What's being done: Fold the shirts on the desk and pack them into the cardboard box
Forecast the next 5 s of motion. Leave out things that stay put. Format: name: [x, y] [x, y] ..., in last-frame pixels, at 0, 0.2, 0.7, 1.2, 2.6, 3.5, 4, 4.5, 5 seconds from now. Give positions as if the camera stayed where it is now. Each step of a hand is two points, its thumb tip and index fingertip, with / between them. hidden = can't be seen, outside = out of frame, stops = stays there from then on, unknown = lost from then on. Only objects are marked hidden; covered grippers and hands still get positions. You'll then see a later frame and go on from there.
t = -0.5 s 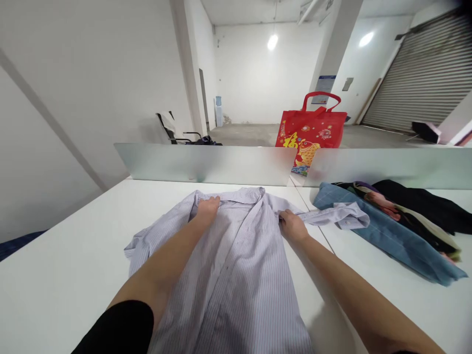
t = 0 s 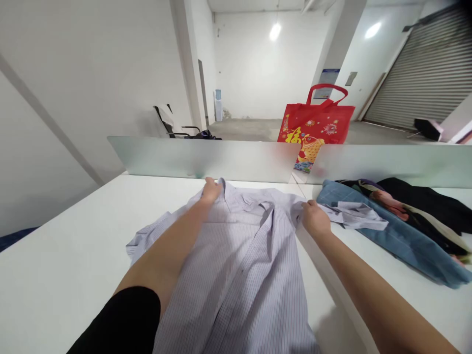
lavender striped button-up shirt: [235, 262] [234, 267] [226, 265] [219, 270] [224, 267] [219, 275] [227, 256] [228, 248] [225, 248]
right hand: [307, 212]/[300, 210] [283, 210]/[283, 211] [259, 200]/[256, 200] [238, 222]/[238, 219] [242, 222]/[238, 223] [247, 217]/[244, 217] [244, 198]/[244, 198] [256, 182]/[254, 182] [260, 192]/[257, 190]

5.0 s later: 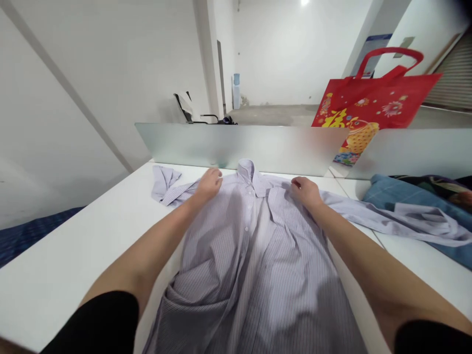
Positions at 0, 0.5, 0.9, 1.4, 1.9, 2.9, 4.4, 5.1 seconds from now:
lavender striped button-up shirt: [252, 246] [249, 254] [250, 271] [247, 295] outside [251, 308] [248, 302] [250, 293]
left hand: [222, 180]/[224, 176] [171, 177]/[171, 179] [194, 211]/[192, 214] outside outside outside outside [189, 353]/outside
right hand: [293, 187]/[289, 185] [279, 223]/[277, 209] [279, 220]/[279, 206] outside outside outside outside/[280, 334] outside

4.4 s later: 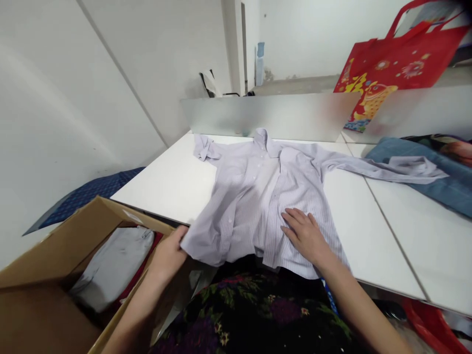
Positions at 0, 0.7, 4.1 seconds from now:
lavender striped button-up shirt: [264, 197] [265, 195] [288, 190]
left hand: [192, 241]/[190, 239] [232, 217]/[234, 223] [309, 156]/[315, 154]
right hand: [281, 228]/[281, 215] [286, 229]/[284, 228] [292, 231]/[296, 233]

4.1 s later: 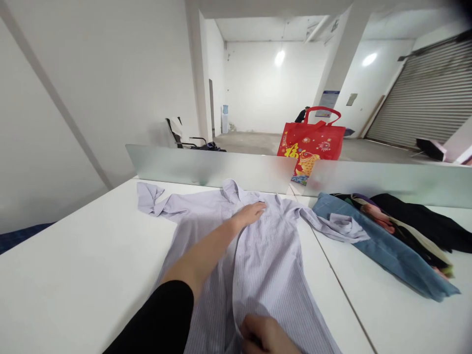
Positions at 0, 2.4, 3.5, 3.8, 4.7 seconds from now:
lavender striped button-up shirt: [240, 261] [232, 254] stops
left hand: [261, 212]/[266, 210] [222, 197]/[222, 185] [225, 194]/[220, 188] [223, 198]/[222, 196] [232, 210]/[235, 209]
right hand: [244, 346]/[249, 350] [265, 194]/[270, 185] [268, 199]/[269, 196] [268, 194]/[267, 194] [245, 203]/[239, 199]

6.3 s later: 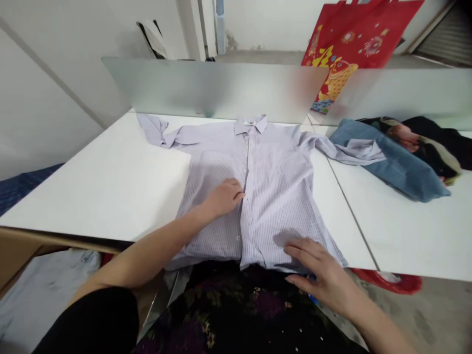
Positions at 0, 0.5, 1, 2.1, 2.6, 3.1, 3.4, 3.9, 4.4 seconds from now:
left hand: [244, 194]/[242, 198] [246, 248]/[248, 235] [222, 231]/[220, 210] [247, 272]/[252, 261] unknown
right hand: [292, 272]/[282, 251] [299, 266]/[281, 248] [328, 289]/[315, 273] [307, 297]/[292, 270] [305, 203]/[303, 192] [330, 208]/[328, 202] [308, 200]/[304, 192] [284, 196]/[280, 186] [284, 194]/[279, 184]

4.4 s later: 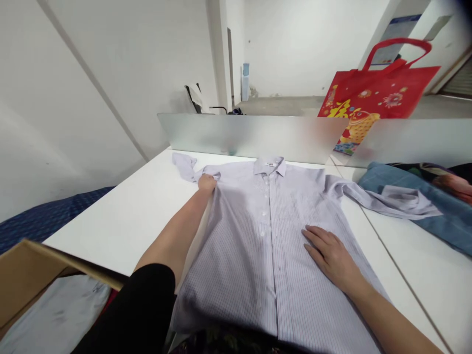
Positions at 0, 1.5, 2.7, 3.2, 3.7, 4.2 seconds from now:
left hand: [215, 181]/[216, 182] [183, 312]/[184, 303] [172, 305]/[174, 299] [165, 316]/[175, 308] [171, 297]/[166, 292] [165, 310]/[163, 313]
right hand: [308, 246]/[302, 232] [254, 304]/[248, 279] outside outside [391, 344]/[396, 334] [402, 350]/outside

